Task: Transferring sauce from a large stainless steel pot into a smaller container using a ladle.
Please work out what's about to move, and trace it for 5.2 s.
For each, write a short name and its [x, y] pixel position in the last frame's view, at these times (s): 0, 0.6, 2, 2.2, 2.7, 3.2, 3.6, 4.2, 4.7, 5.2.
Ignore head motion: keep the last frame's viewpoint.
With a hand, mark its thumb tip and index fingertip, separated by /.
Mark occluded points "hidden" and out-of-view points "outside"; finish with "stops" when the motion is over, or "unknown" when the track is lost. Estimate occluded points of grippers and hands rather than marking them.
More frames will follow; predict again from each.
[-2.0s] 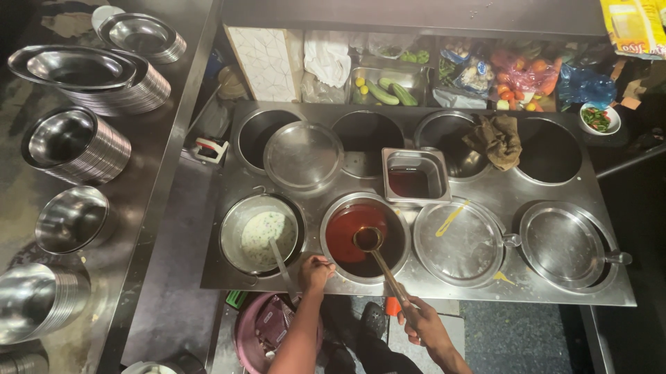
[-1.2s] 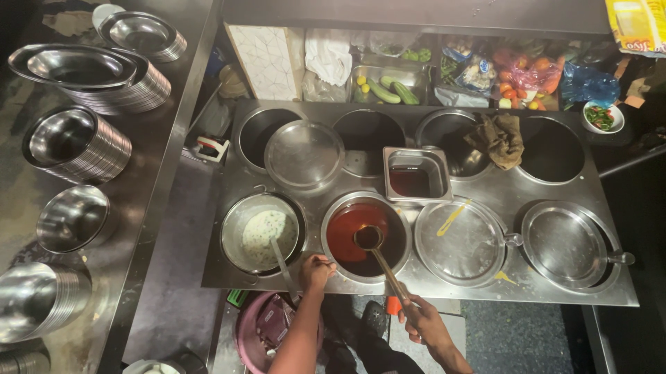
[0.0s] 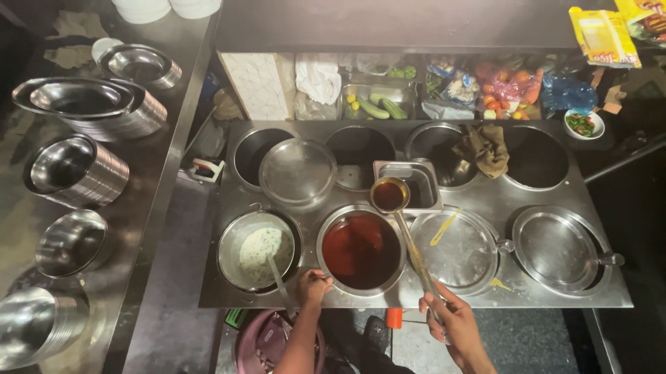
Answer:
long-handled metal ladle: [411, 245] [434, 243] [436, 243] [436, 241] [442, 237] [441, 237] [398, 273] [378, 290] stops
right hand: [429, 298]/[423, 280] [444, 283]/[442, 266] [447, 285]/[445, 267] [447, 284]/[446, 266] [452, 281]/[450, 263] [453, 284]/[450, 266] [431, 321]/[422, 305] [403, 316]/[393, 313] stops

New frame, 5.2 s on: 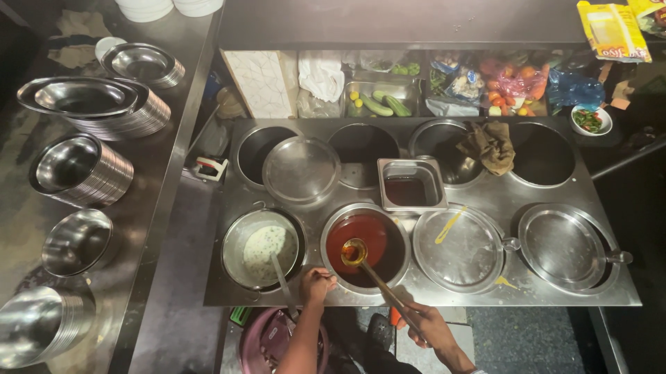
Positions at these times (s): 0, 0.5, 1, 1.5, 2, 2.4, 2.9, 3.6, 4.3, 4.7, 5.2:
right hand: [405, 310]/[396, 306] [405, 309]/[395, 308] [405, 308]/[396, 310] [405, 308]/[395, 307] [405, 306]/[397, 321] [407, 306]/[398, 317] [409, 304]/[398, 310] [410, 303]/[400, 306] stops

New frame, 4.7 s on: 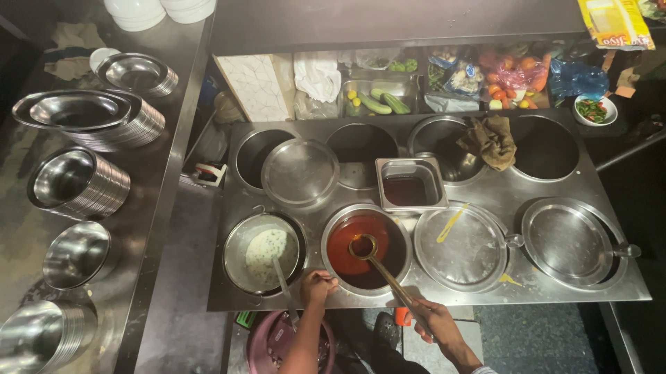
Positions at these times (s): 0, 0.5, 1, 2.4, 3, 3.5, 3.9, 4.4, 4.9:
long-handled metal ladle: [388, 277] [390, 277] [393, 268] [447, 231] [452, 231] [454, 233] [448, 239] [383, 284] [390, 278]
right hand: [416, 303]/[404, 305] [416, 303]/[404, 303] [431, 315]/[420, 302] [466, 279]/[462, 263] [468, 277]/[467, 260] [468, 278]/[467, 261] [465, 290]/[459, 272] [414, 333]/[407, 314] [412, 331]/[413, 310]

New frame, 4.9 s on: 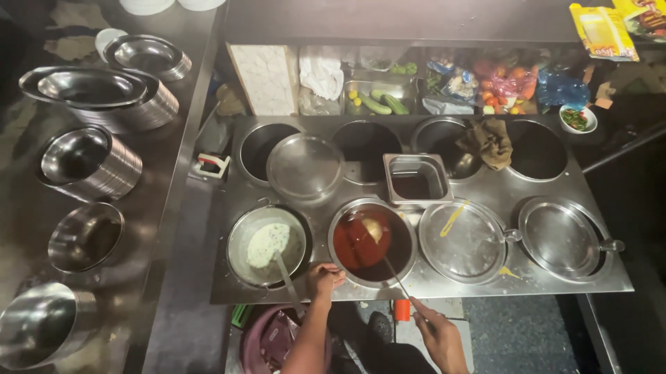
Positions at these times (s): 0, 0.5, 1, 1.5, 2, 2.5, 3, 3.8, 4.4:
long-handled metal ladle: [392, 270] [400, 275] [394, 289] [399, 286] [400, 283] [401, 281] stops
right hand: [416, 320]/[415, 300] [415, 319]/[414, 304] [412, 322]/[401, 328] [415, 315]/[404, 321] [415, 312]/[406, 318] [415, 310]/[405, 315] [415, 308]/[404, 313] [414, 306]/[404, 309] [414, 305]/[405, 307]

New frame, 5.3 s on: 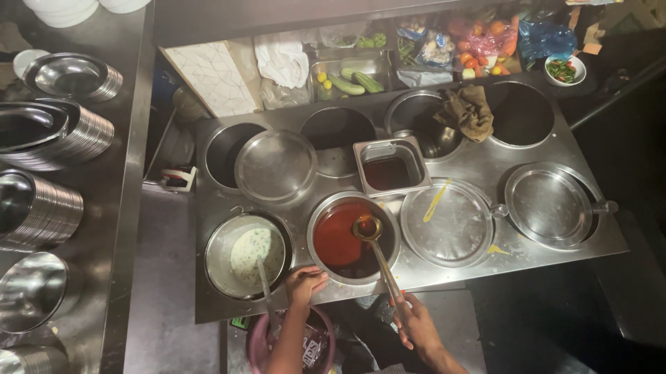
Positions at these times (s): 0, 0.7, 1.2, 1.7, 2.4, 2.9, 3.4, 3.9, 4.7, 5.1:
long-handled metal ladle: [384, 268] [385, 267] [382, 268] [381, 271] [380, 272] [379, 272] [378, 271] [378, 268] [374, 262] [374, 258]

